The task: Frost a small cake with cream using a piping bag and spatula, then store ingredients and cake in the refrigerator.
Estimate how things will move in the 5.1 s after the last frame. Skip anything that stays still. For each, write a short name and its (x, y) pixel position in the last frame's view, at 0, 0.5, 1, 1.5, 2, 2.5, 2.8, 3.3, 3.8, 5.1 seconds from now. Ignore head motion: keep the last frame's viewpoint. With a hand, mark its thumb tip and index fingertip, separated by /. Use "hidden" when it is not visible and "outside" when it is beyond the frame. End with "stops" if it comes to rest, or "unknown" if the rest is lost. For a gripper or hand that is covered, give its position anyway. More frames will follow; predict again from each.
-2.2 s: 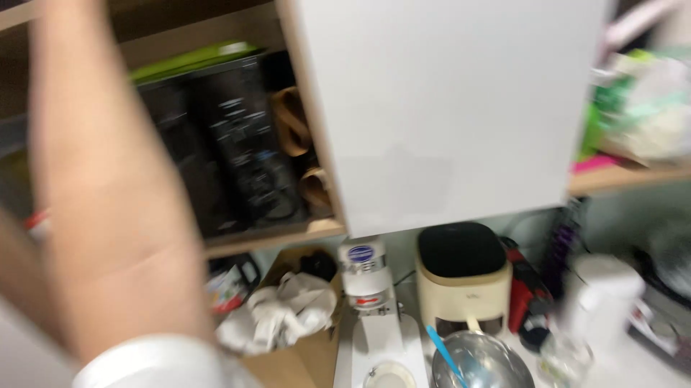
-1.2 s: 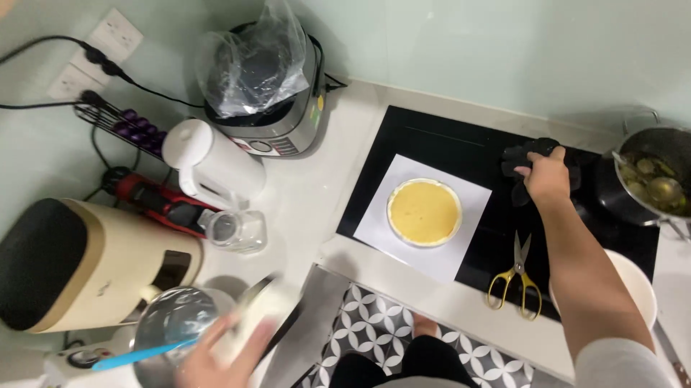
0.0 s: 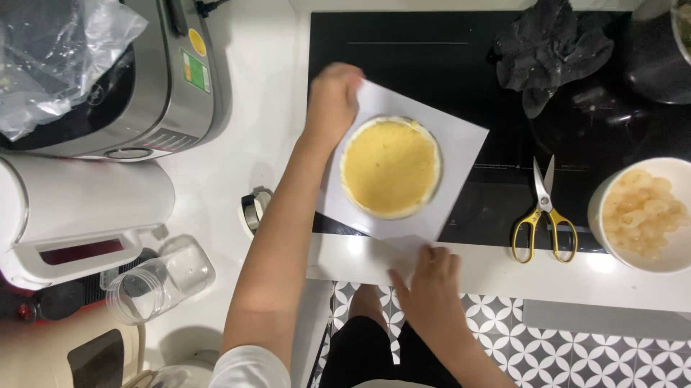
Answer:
metal cake ring: (391, 168) (397, 160) (396, 160) (396, 159) (395, 161) (393, 161) (394, 162) (395, 161) (351, 80) hidden
left hand: (353, 85)/(358, 81) (366, 79)/(374, 73) (333, 195)/(337, 184) (354, 208)/(347, 192) (336, 183)/(337, 173) (339, 177)/(348, 172) (341, 176)/(351, 176) (344, 176)/(347, 174) (292, 123)/(299, 135) (253, 231)/(256, 237)
right hand: (394, 273)/(425, 250) (408, 219)/(459, 143) (430, 203)/(459, 137) (400, 225)/(450, 141) (443, 170)/(457, 128) (443, 146)/(440, 145) (442, 144)/(443, 146) (447, 144)/(449, 148) (428, 205)/(442, 165) (421, 206)/(452, 151)

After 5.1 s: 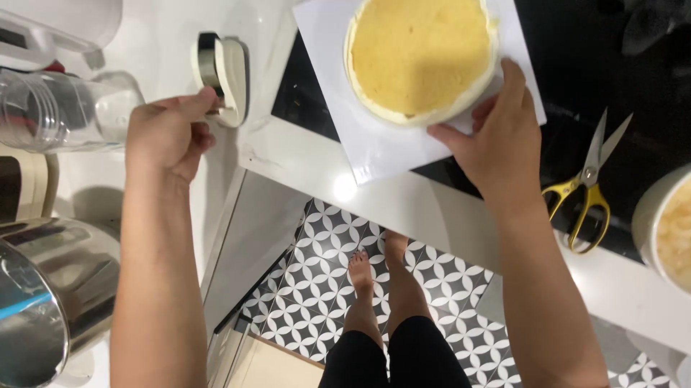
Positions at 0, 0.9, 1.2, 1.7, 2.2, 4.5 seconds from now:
round yellow sponge cake: (421, 52) (421, 52) (421, 52) (421, 52) (421, 52) (430, 62)
white square cake board: (419, 65) (419, 65) (419, 65) (419, 65) (419, 65) (433, 79)
left hand: (205, 87)/(209, 99) (218, 119)/(221, 124) (297, 159)/(286, 156) (421, 148)/(418, 143) (420, 131)/(413, 133) unknown
right hand: (433, 132)/(507, 61) (428, 134)/(492, 74) (432, 134)/(507, 72) (427, 138)/(518, 64) (426, 137)/(513, 61) (418, 150)/(512, 143)

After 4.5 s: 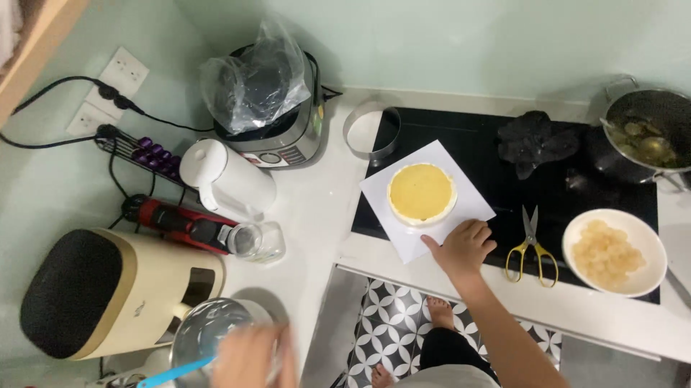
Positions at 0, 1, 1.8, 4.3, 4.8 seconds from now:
round yellow sponge cake: (421, 194) (435, 205) stops
black cloth: (536, 142) (537, 132) (519, 144) stops
right hand: (427, 237)/(474, 225) (518, 161)/(522, 141) outside unknown

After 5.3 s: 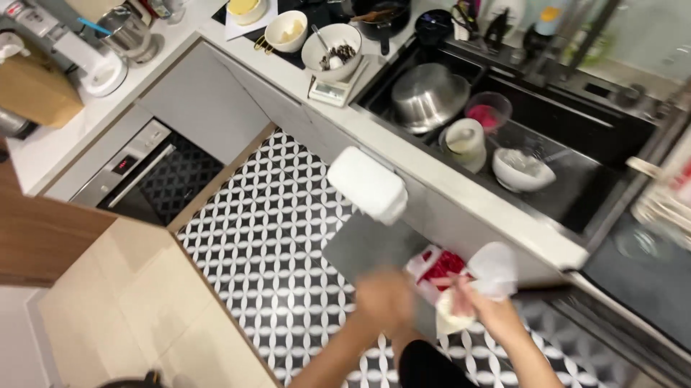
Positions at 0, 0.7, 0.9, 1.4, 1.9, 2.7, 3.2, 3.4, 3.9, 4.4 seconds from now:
piping bag of cream: (466, 300) (460, 198) (416, 229) (402, 244) (403, 232) (389, 222) (396, 233) (363, 241) (320, 147) (185, 8)
black-handled scissors: (461, 19) (461, 19) (461, 19) (477, 15) outside (348, 178) (338, 136) (350, 100) (343, 115) (343, 115)
white trash bin lid: (365, 182) (349, 221) (342, 195) (352, 176) stops
left hand: (407, 287)/(401, 286) (326, 198)/(330, 190) (325, 162)/(335, 158) (465, 26)/(476, 21) (429, 24)/(439, 9) (338, 184)/(340, 188) (329, 146)/(335, 139) (341, 122)/(347, 113) (294, 108)/(300, 111) (197, 20)/(206, 24)
right hand: (461, 283)/(443, 290) (492, 204)/(459, 222) (468, 233)/(433, 241) (433, 272)/(411, 263) (426, 252)/(414, 249) (413, 240)/(402, 236) (425, 256)/(410, 239) (395, 245)/(387, 231) (372, 159)/(365, 159) outside

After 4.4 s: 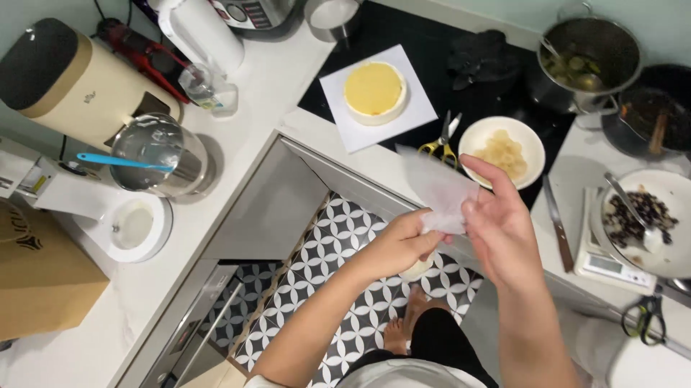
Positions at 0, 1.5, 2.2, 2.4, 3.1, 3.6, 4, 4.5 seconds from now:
round yellow sponge cake: (375, 92) (377, 88) (381, 74) (380, 73) (384, 66) (383, 67) (385, 64) (383, 60)
white square cake board: (377, 99) (385, 96) (384, 80) (385, 76) (387, 69) (387, 73) (387, 73) (386, 67)
piping bag of cream: (432, 226) (388, 42) (388, 43) (386, 33) (385, 33) (395, 28) (386, 34) (387, 21)
left hand: (444, 237)/(450, 233) (373, 7)/(376, 34) (374, 11)/(375, 36) (370, 1)/(371, 28) (361, 7)/(369, 33) outside/(381, 26) (374, 2)/(372, 35) outside/(372, 18)
right hand: (452, 216)/(462, 158) (358, 128)/(395, 120) (379, 120)/(408, 100) (402, 113)/(416, 86) (383, 104)/(420, 91) (367, 102)/(410, 99) (373, 104)/(416, 90) (375, 94)/(419, 90)

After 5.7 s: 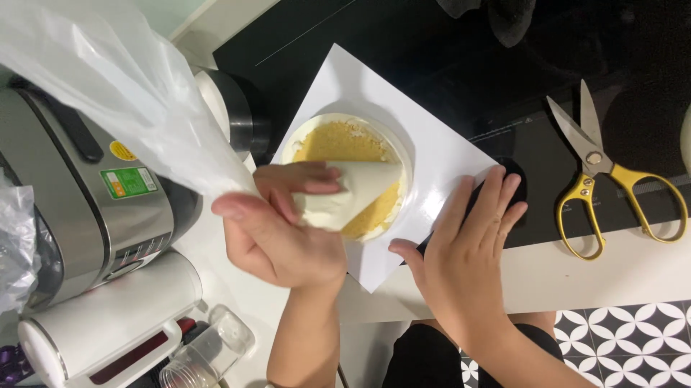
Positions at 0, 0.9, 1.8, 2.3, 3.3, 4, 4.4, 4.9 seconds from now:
round yellow sponge cake: (345, 176) (348, 191) (348, 185) (347, 184) (348, 185) (338, 175) stops
white square cake board: (365, 170) (363, 179) (372, 171) (368, 169) (368, 168) (358, 165) (355, 164) (360, 155)
piping bag of cream: (326, 199) (326, 213) (332, 250) (329, 242) (341, 243) (318, 233) (306, 232) (298, 242)
left hand: (226, 219)/(294, 218) (215, 232)/(286, 229) (223, 305)/(292, 273) (239, 317)/(300, 275) (239, 292)/(301, 271) (213, 263)/(288, 255) (197, 245)/(268, 249) (179, 263)/(256, 259)
right hand: (390, 249)/(471, 184) (411, 262)/(464, 171) (432, 249)/(458, 153) (431, 242)/(454, 185) (433, 239)/(452, 181) (374, 248)/(452, 180) (398, 219)/(437, 119) (416, 190)/(416, 81)

